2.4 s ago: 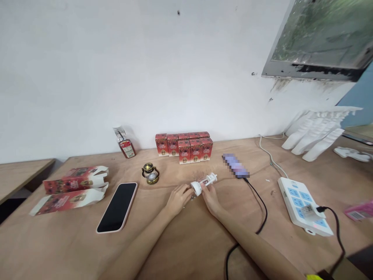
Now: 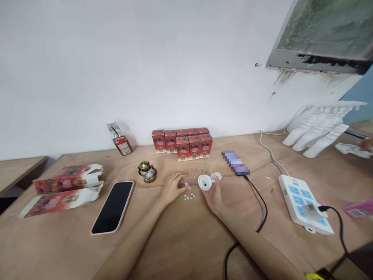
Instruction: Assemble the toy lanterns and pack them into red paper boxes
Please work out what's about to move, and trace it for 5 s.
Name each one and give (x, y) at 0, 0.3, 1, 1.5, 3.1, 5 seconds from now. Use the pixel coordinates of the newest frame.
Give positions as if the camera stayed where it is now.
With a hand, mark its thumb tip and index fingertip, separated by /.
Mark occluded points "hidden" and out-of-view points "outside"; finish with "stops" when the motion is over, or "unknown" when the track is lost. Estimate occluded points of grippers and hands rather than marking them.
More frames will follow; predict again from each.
white toy lantern: (207, 181) (207, 182) (166, 164) hidden (162, 171) (162, 171)
red paper lantern box: (183, 149) (183, 149) (183, 149) (183, 149) (177, 209) (200, 194)
left hand: (189, 187)/(187, 179) (190, 184)/(189, 182) (160, 187)/(164, 187) (169, 199)/(174, 199) (188, 222)/(186, 208) (166, 199)/(183, 202)
right hand: (217, 176)/(209, 176) (217, 176)/(209, 176) (165, 159)/(166, 158) unknown

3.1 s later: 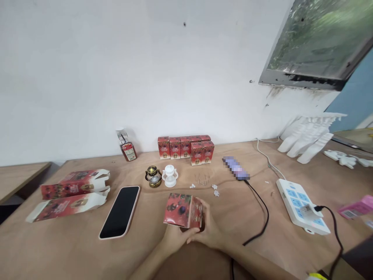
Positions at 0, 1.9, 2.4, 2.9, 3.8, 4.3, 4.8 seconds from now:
black and gold toy lantern: hidden (200, 197) (195, 198) (194, 199) (161, 187) (157, 192) (157, 190)
red paper lantern box: (184, 212) (206, 196) (205, 200) (205, 205) (212, 180) (215, 188) (216, 195)
left hand: (195, 224)/(192, 211) (177, 199)/(192, 202) (193, 201)/(186, 214) (191, 197)/(187, 202) (159, 176)/(158, 181) (151, 181)/(150, 186) (199, 207)/(204, 199)
right hand: (186, 244)/(195, 199) (217, 196)/(202, 190) (216, 193)/(204, 190) (218, 197)/(204, 192) (224, 188)/(217, 187) (214, 204)/(207, 193) (209, 211)/(205, 196)

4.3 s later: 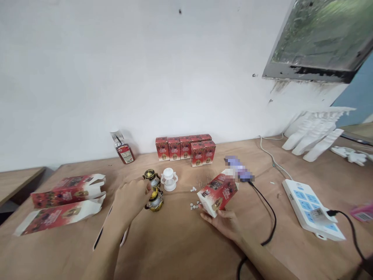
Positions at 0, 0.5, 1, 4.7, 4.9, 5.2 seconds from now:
red paper lantern box: (218, 193) (219, 200) (224, 203) outside stops
left hand: (149, 188)/(148, 193) (201, 216)/(206, 207) (202, 219)/(202, 216) unknown
right hand: (217, 212)/(210, 198) (212, 220)/(207, 202) (209, 225)/(206, 204) (190, 250)/(186, 254) (190, 249)/(186, 255) (190, 247)/(186, 254)

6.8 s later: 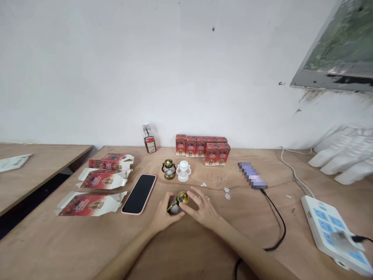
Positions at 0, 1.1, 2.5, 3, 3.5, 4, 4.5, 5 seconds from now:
black and gold toy lantern: (178, 203) (175, 194) (173, 198) (177, 202) (184, 216) (179, 210) stops
small white battery cover: hidden hidden (166, 198) (178, 201) (187, 215) (181, 209) stops
left hand: (182, 212)/(177, 199) (180, 204)/(176, 190) (174, 202)/(167, 189) (180, 206)/(178, 192) (184, 215)/(188, 207) (180, 212)/(180, 202) (180, 211)/(178, 199) (183, 212)/(182, 200)
right hand: (188, 206)/(179, 205) (188, 193)/(185, 192) (214, 177)/(213, 180) (201, 189)/(198, 186) (191, 213)/(188, 214) (207, 181)/(206, 184) (187, 206)/(183, 205) (187, 213)/(181, 212)

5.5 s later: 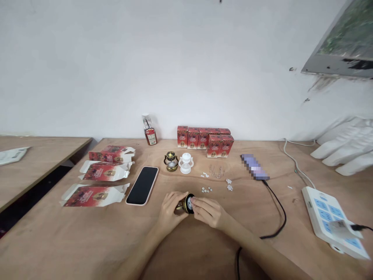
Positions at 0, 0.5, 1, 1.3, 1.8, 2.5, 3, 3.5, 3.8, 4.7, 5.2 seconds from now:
black and gold toy lantern: (185, 205) (178, 196) (180, 197) (191, 201) (191, 198) (192, 197) (192, 197) (190, 199) (196, 192) (187, 203) (194, 184)
small white battery cover: (191, 204) (221, 185) stops
silver button batteries: hidden (182, 194) (180, 195) (192, 200) hidden hidden hidden hidden (172, 198) (179, 214) hidden
left hand: (189, 206)/(190, 194) (180, 200)/(178, 186) (186, 202)/(180, 189) (190, 212)/(187, 192) (180, 195)/(175, 198) (180, 195)/(185, 190) (178, 195)/(182, 203) (176, 191)/(181, 189) (171, 191)/(177, 187) (174, 191)/(180, 187) (191, 213)/(195, 200)
right hand: (194, 208)/(187, 208) (223, 189)/(219, 192) (184, 220)/(189, 188) (187, 215)/(190, 197) (195, 206)/(197, 195) (194, 204)/(197, 196) (192, 203)/(198, 197) (190, 207)/(195, 197) (200, 198)/(202, 190) (191, 214)/(193, 199) (194, 188)/(198, 175)

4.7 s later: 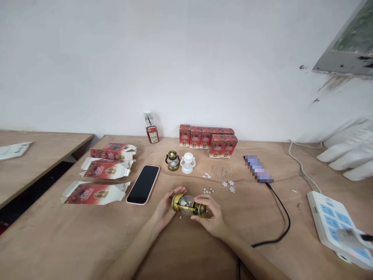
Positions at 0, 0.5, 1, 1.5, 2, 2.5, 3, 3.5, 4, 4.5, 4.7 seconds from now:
black and gold toy lantern: (188, 205) (196, 185) (175, 175) (173, 172) (173, 172) (173, 172) (173, 172) hidden hidden hidden hidden
red paper lantern box: (217, 146) (217, 146) (217, 146) (216, 146) (217, 147) (207, 175) (189, 190) (190, 179) (202, 180) stops
left hand: (175, 191)/(181, 188) (192, 214)/(196, 202) (210, 216)/(211, 196) (221, 193)/(221, 180) (208, 206)/(214, 191) (198, 195)/(194, 166) (190, 205)/(187, 160) (173, 180)/(174, 163) (160, 171)/(166, 160) (169, 172)/(170, 174) (177, 182)/(176, 179)
right hand: (193, 217)/(195, 201) (196, 190)/(200, 176) (169, 176)/(170, 162) (215, 145)/(214, 136) (217, 153)/(217, 144) (201, 182)/(203, 154) (186, 204)/(201, 157) (202, 185)/(194, 163) (212, 185)/(205, 161) (209, 185)/(206, 163) (209, 183)/(205, 164)

